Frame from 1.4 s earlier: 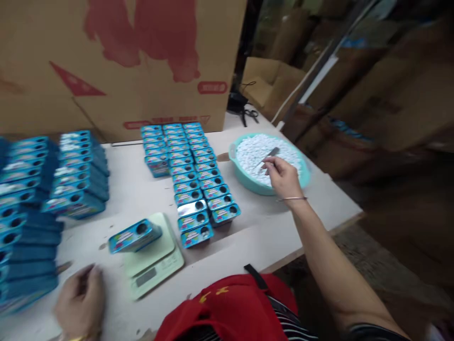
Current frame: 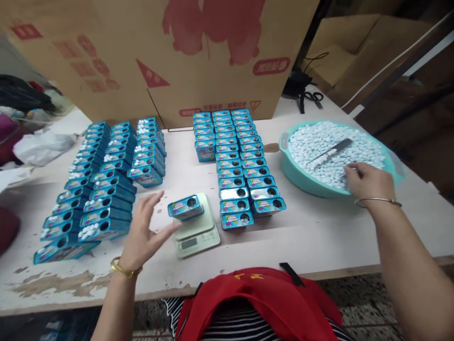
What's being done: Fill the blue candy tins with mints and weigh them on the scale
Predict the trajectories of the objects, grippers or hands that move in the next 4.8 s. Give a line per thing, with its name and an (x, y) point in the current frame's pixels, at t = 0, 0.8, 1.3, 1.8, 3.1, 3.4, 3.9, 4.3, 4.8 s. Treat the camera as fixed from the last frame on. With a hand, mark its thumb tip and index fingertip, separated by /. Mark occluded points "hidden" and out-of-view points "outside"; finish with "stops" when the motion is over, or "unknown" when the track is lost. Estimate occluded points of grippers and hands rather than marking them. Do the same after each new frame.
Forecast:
blue candy tin: (145, 176) (145, 176) (149, 178) (193, 206) (186, 210) stops
left hand: (176, 221)/(164, 196) (188, 159)/(183, 146) (151, 178)/(149, 178) (196, 209)/(193, 207) (158, 240)/(154, 235) (159, 240)/(154, 235) (163, 241)/(160, 233) (194, 228)/(193, 227) (188, 211)/(186, 205)

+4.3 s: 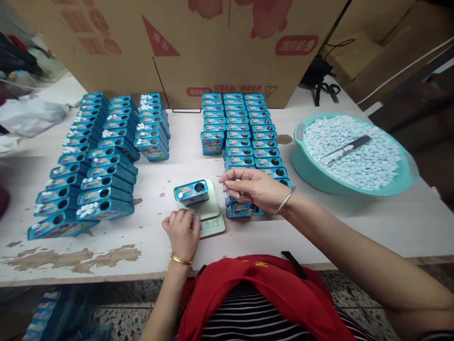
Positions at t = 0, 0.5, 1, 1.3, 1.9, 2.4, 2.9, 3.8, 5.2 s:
blue candy tin: (192, 193) (192, 193) (192, 193) (192, 193) (192, 193) (192, 193) (192, 193) (195, 168) (210, 150)
blue candy tin: (152, 148) (152, 148) (152, 148) (152, 148) (152, 148) (152, 148) (152, 148) (152, 148) (181, 179)
left hand: (199, 213)/(197, 212) (198, 194)/(196, 188) (177, 206)/(173, 195) (176, 208)/(174, 194) (186, 205)/(185, 192) (172, 201)/(164, 185) (154, 210)/(150, 201) (199, 173)/(195, 160) (185, 176)/(174, 176)
right hand: (224, 185)/(222, 183) (205, 182)/(202, 181) (200, 175)/(193, 174) (232, 177)/(225, 170) (225, 173)/(225, 181) (202, 177)/(207, 185) (196, 177)/(202, 185) (256, 169)/(244, 181) (357, 156)/(358, 158)

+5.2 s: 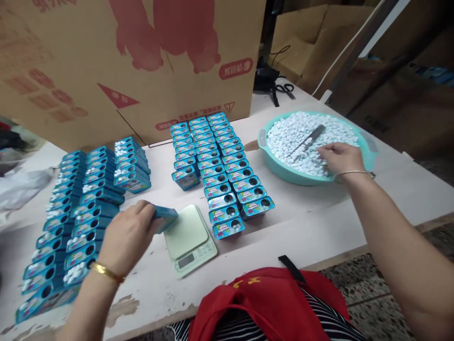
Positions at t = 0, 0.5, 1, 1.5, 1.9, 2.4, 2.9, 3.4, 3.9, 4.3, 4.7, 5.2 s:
blue candy tin: (162, 219) (179, 227) stops
handful of white mints: hidden (332, 158) hidden hidden hidden hidden hidden hidden (245, 279) (234, 277) stops
left hand: (161, 218)/(152, 220) (158, 231)/(149, 224) (156, 274)/(148, 266) (155, 275)/(148, 267) (156, 275)/(148, 267) (156, 274)/(148, 266) (156, 274)/(149, 266) (154, 278)/(146, 270) (193, 272)/(191, 268) (195, 284)/(194, 279) (196, 244)/(196, 239) (172, 235)/(166, 223)
right hand: (318, 152)/(319, 153) (322, 147)/(326, 154) (196, 200)/(207, 205) (166, 233)/(175, 228) (167, 231)/(172, 223) (169, 226)/(173, 223) (169, 222)/(171, 226) (166, 225)/(164, 228) (231, 271)/(229, 266) (219, 263)/(220, 274) stops

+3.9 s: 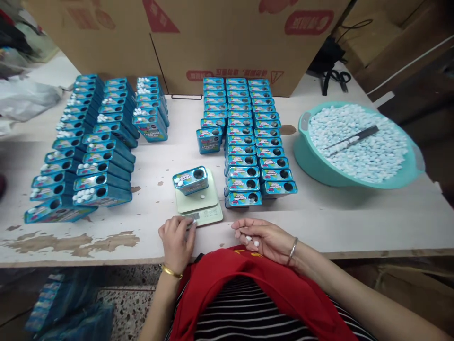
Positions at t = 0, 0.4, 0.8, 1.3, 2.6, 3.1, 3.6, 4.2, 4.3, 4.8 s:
blue candy tin: (191, 181) (191, 181) (191, 181) (191, 181) (191, 181) (191, 181) (192, 178) (207, 142) (210, 148) (210, 148)
handful of white mints: (250, 241) (238, 237) (239, 237) (240, 239) (241, 235) (241, 234) (241, 232) stops
left hand: (195, 224)/(193, 221) (200, 233)/(200, 228) (205, 201)/(205, 196) (191, 182)/(189, 167) (192, 193)/(190, 173) (199, 186)/(197, 163) (202, 182)/(196, 162) (209, 144)/(201, 119) (206, 144)/(189, 115) (153, 125)/(151, 115)
right hand: (240, 231)/(235, 227) (229, 222)/(224, 232) (229, 222)/(225, 232) (229, 221)/(224, 233) (232, 221)/(227, 232) (231, 220)/(227, 232) (231, 218)/(224, 231) (230, 215)/(223, 230) stops

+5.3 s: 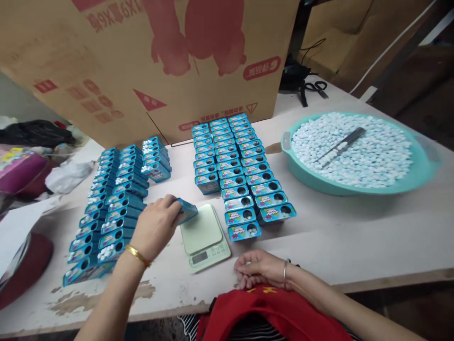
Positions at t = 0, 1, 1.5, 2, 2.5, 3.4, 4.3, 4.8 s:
blue candy tin: (184, 211) (197, 223) stops
handful of white mints: (242, 262) (227, 244) hidden hidden hidden hidden hidden hidden
left hand: (183, 212)/(178, 213) (178, 260)/(174, 252) (177, 259)/(174, 252) (178, 256)/(166, 239) (205, 235)/(197, 214) (177, 266)/(171, 257) stops
right hand: (237, 270)/(239, 274) (213, 253)/(216, 252) (189, 227)/(188, 223) (270, 163)/(269, 158) (345, 173)/(356, 167) (220, 195)/(222, 190) (231, 184)/(231, 182) (344, 177)/(354, 172)

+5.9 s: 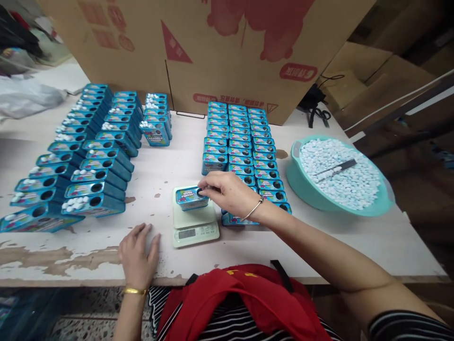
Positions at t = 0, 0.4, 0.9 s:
right hand: (202, 191)/(199, 195) (209, 186)/(204, 190) (233, 214)/(227, 213)

